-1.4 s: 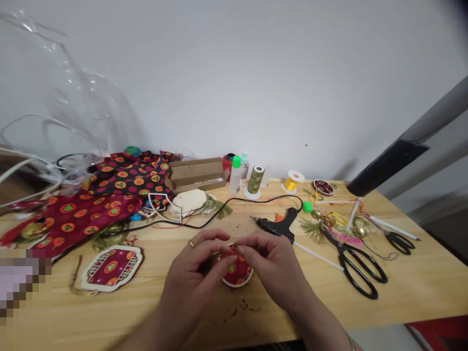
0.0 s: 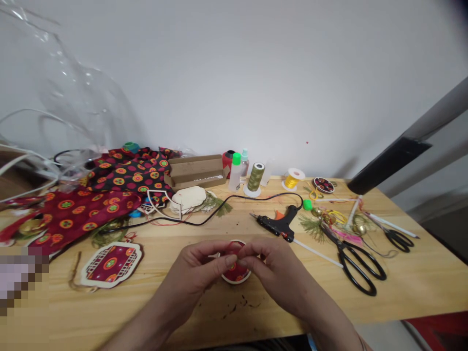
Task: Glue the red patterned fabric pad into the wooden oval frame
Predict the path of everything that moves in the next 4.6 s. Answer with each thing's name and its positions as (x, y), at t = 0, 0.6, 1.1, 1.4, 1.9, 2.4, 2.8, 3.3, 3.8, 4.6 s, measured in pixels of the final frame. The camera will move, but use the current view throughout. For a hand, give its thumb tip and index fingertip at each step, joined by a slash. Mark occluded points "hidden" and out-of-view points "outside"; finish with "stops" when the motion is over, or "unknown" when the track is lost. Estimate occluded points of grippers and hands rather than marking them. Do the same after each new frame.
thin red and gold cord: (237, 259) (235, 248) (235, 247) (234, 246) (234, 247) (235, 253) (240, 248) (237, 255) (235, 255) (243, 250)
left hand: (237, 256)/(239, 245) (238, 252)/(236, 238) (236, 253)/(234, 236) (233, 250)/(230, 235) (235, 254)/(237, 242) (238, 256)/(240, 252) (236, 256)/(240, 250) (238, 258)/(240, 259) (241, 259)/(242, 262) (239, 261)/(241, 253)
right hand: (244, 258)/(236, 271) (244, 258)/(239, 273) (243, 258)/(237, 272) (242, 257)/(236, 269) (243, 252)/(238, 259) (243, 250)/(238, 258) (252, 235)/(241, 237) (237, 257)/(233, 252) (238, 255)/(237, 258) (248, 238)/(250, 242)

